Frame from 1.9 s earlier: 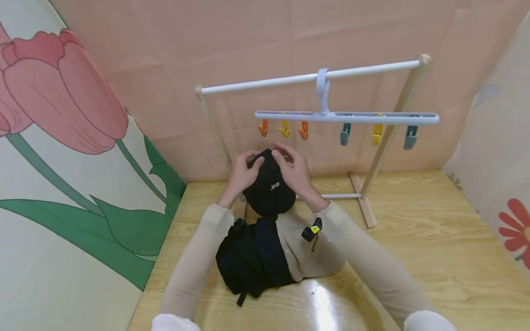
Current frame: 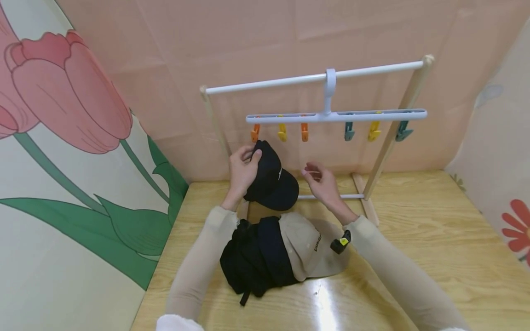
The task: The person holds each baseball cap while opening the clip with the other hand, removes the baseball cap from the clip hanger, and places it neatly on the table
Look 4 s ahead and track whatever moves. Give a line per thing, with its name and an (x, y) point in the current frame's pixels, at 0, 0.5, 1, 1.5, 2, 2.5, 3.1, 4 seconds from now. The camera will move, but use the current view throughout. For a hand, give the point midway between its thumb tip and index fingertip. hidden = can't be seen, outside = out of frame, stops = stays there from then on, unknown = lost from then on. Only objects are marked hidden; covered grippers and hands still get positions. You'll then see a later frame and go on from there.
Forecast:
black baseball cap with white logo: (271, 178) (271, 178) (273, 178) (276, 179) (281, 179) (289, 180) (298, 188) (316, 201)
left hand: (269, 148) (270, 147) (271, 148) (271, 149) (271, 150) (277, 151) (285, 159) (294, 173)
right hand: (314, 167) (316, 173) (311, 185) (314, 183) (320, 183) (330, 180) (339, 185) (358, 193)

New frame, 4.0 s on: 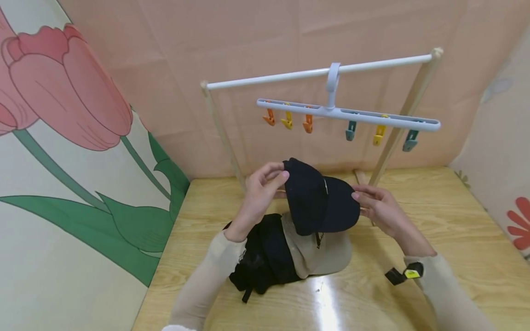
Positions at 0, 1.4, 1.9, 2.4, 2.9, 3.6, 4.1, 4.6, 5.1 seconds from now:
black baseball cap with white logo: (319, 200) (337, 221) (336, 227) (336, 229) (336, 233) (335, 240) stops
left hand: (297, 171) (315, 196) (318, 202) (317, 206) (318, 216) (319, 230) stops
right hand: (362, 191) (380, 214) (381, 221) (380, 221) (377, 225) (377, 231) stops

